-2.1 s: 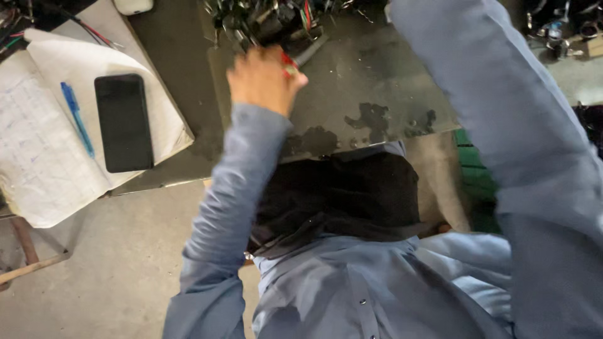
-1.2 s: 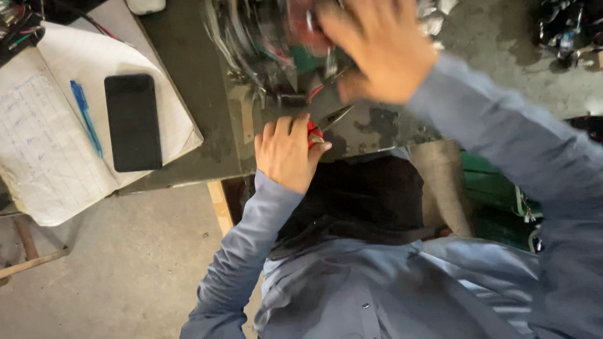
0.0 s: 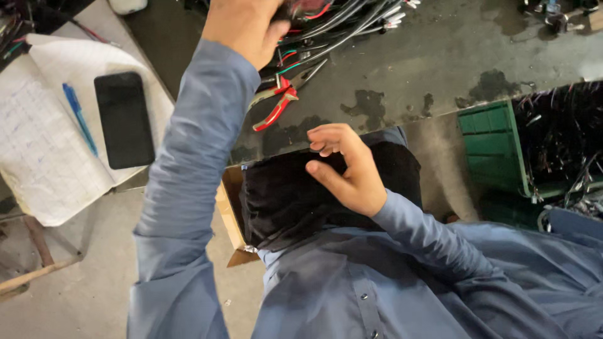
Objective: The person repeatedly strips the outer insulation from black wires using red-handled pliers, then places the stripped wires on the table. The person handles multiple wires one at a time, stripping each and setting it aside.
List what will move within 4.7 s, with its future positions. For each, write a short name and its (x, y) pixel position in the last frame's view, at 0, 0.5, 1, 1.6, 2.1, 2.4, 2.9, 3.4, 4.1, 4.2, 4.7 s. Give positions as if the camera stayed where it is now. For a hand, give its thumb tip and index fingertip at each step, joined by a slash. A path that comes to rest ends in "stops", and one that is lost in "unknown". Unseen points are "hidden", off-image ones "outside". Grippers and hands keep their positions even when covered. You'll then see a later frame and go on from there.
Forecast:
red-handled pliers: (285, 91) (285, 91) (285, 91) (285, 91) (285, 91) (285, 91) (285, 91) (285, 91) (291, 136) (314, 196) (323, 188)
black cable with key switch: hidden (321, 139) (364, 175) (348, 157) (265, 145) (248, 145) (298, 145) (269, 161) (345, 97) (337, 122) (304, 129)
right hand: (310, 167)/(314, 139) (325, 231)/(311, 209) (436, 136)/(391, 152) (392, 171)/(362, 132) (335, 196)/(333, 179) (329, 196)/(331, 174) (329, 198)/(333, 177) (343, 203)/(343, 192) (360, 168)/(363, 152) (364, 185)/(362, 168) (346, 185)/(339, 159)

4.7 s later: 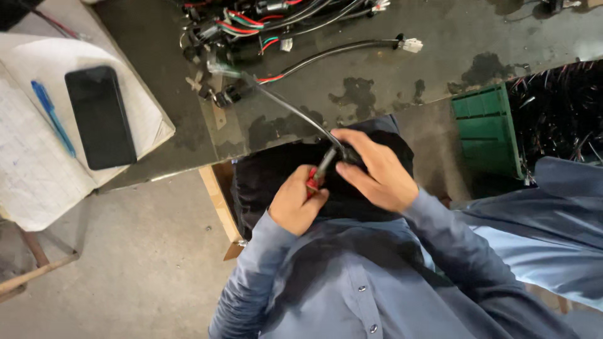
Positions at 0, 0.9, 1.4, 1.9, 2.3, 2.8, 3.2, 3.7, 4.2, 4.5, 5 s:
red-handled pliers: (318, 175) (326, 176) (317, 171) (309, 91) stops
black cable with key switch: (297, 113) (292, 120) (425, 105) hidden hidden hidden hidden hidden hidden hidden hidden
black cable with key switch: (322, 55) (322, 55) (322, 55) (338, 110) (362, 153) (229, 153) (241, 119) (238, 118) (249, 156) (249, 143) (260, 145)
left hand: (331, 191)/(324, 175) (334, 183)/(326, 168) (324, 174)/(314, 162) (306, 121)/(296, 89) (340, 182)/(343, 172) (258, 177)/(284, 179) (312, 167)/(301, 146) (310, 175)/(301, 150) (322, 170)/(320, 161) (324, 178)/(324, 158) (323, 179)/(329, 166)
right hand: (341, 172)/(334, 144) (347, 177)/(350, 160) (431, 121)/(450, 101) (407, 110)/(410, 96) (375, 143)/(360, 146) (324, 189)/(317, 181) (329, 177)/(324, 160) (324, 186)/(316, 170) (332, 177)/(330, 162) (332, 180)/(329, 161) (331, 180)/(336, 181)

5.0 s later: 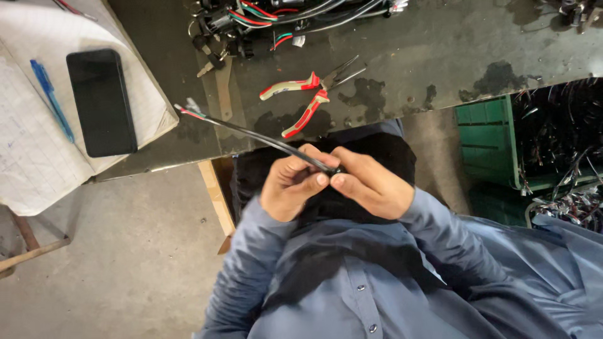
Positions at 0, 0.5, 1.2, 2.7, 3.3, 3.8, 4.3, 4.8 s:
red-handled pliers: (314, 89) (314, 99) (320, 172) (319, 170) (341, 46) stops
black cable with key switch: (264, 139) (346, 71) (289, 115) (431, 98) hidden hidden hidden hidden
black cable with key switch: hidden hidden hidden hidden hidden (387, 138) (274, 166) (290, 113)
left hand: (325, 175)/(331, 162) (319, 112)/(306, 90) (325, 180)/(318, 166) (324, 171)/(315, 160) outside (343, 178)/(341, 163) (273, 171)/(296, 172) (317, 160)/(304, 131)
right hand: (333, 177)/(338, 177) (365, 141)/(368, 116) (341, 162)/(339, 131) (411, 122)/(425, 100) (383, 139)/(407, 114) (411, 107)/(381, 122) (321, 179)/(319, 172) (327, 175)/(326, 159)

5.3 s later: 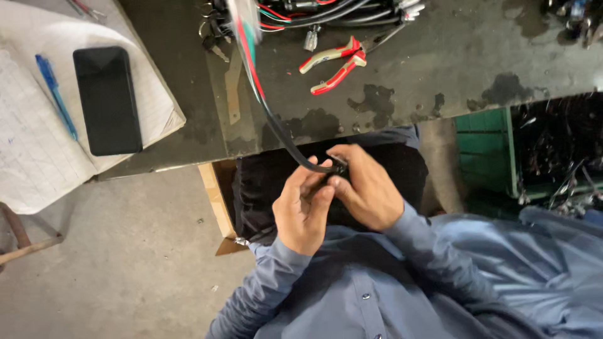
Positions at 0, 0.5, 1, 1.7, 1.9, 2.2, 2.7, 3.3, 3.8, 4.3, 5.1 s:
red-handled pliers: (350, 55) (350, 55) (350, 55) (343, 170) (332, 171) (329, 169) (333, 170) (328, 181) (328, 50) stops
black cable with key switch: (278, 130) (259, 148) (362, 97) (304, 120) (303, 112) (304, 101) (299, 111) (291, 124) hidden hidden hidden
black cable with key switch: hidden hidden hidden hidden hidden hidden hidden hidden hidden outside (372, 151)
left hand: (333, 180)/(318, 151) (337, 192)/(342, 171) (363, 126)/(346, 83) (352, 174)/(347, 162) (341, 186)/(335, 172) (334, 179)/(324, 170) (345, 176)/(335, 164) (335, 184)/(323, 174) (317, 24)/(322, 9) (212, 14)/outside (348, 176)/(347, 180)
right hand: (336, 182)/(335, 161) (345, 189)/(347, 171) (382, 163)/(375, 144) (357, 182)/(345, 154) (350, 169)/(346, 139) (349, 160)/(346, 140) (342, 164)/(350, 144) (338, 180)/(342, 162) (381, 157)/(399, 143) (364, 158)/(368, 142) (428, 119)/(409, 127)

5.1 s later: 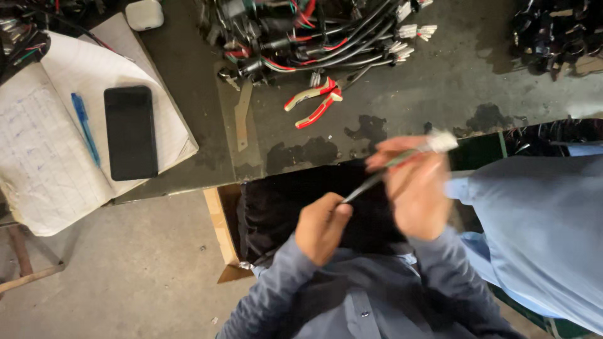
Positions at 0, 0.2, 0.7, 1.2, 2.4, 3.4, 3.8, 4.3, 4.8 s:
red-handled pliers: (327, 92) (327, 92) (327, 92) (327, 92) (327, 92) (328, 187) (326, 190) (334, 193) (327, 177)
black cable with key switch: (367, 184) (316, 165) (258, 157) (293, 139) (350, 126) (302, 132) (299, 130) (281, 193) hidden
left hand: (346, 207)/(345, 210) (314, 198)/(323, 213) (272, 178)/(294, 193) (321, 196)/(314, 179) (350, 164)/(325, 120) (327, 197)/(319, 188) (336, 204)/(327, 192) (340, 193)/(333, 177) (325, 185)/(322, 172)
right hand: (415, 156)/(399, 162) (321, 238)/(318, 217) (325, 219)/(330, 210) (331, 201)/(330, 188) (371, 181)/(360, 172) (343, 181)/(342, 162) (347, 181)/(348, 159) (364, 229)/(364, 211) (446, 114)/(473, 98)

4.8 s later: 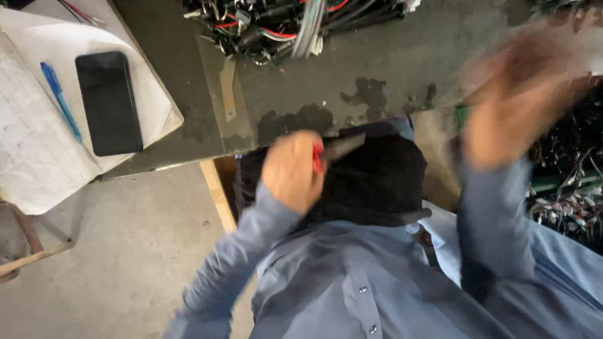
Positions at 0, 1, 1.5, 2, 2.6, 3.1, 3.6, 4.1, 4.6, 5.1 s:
red-handled pliers: (322, 155) (337, 48) stops
black cable with key switch: hidden hidden hidden hidden hidden (362, 135) (369, 131) (332, 100) (274, 113) (296, 133)
black cable with key switch: hidden hidden hidden hidden hidden (277, 57) (315, 99) (270, 129) (290, 100) (290, 100)
left hand: (322, 161)/(318, 148) (299, 6)/outside unknown
right hand: (457, 75)/(489, 54) (369, 128)/(384, 105) (209, 291)/(216, 253) outside/(238, 323) (301, 219)/(308, 218) (375, 107)/(352, 107) (393, 107)/(363, 117) (371, 137)/(376, 104) (332, 167)/(334, 145) (329, 170)/(324, 154)

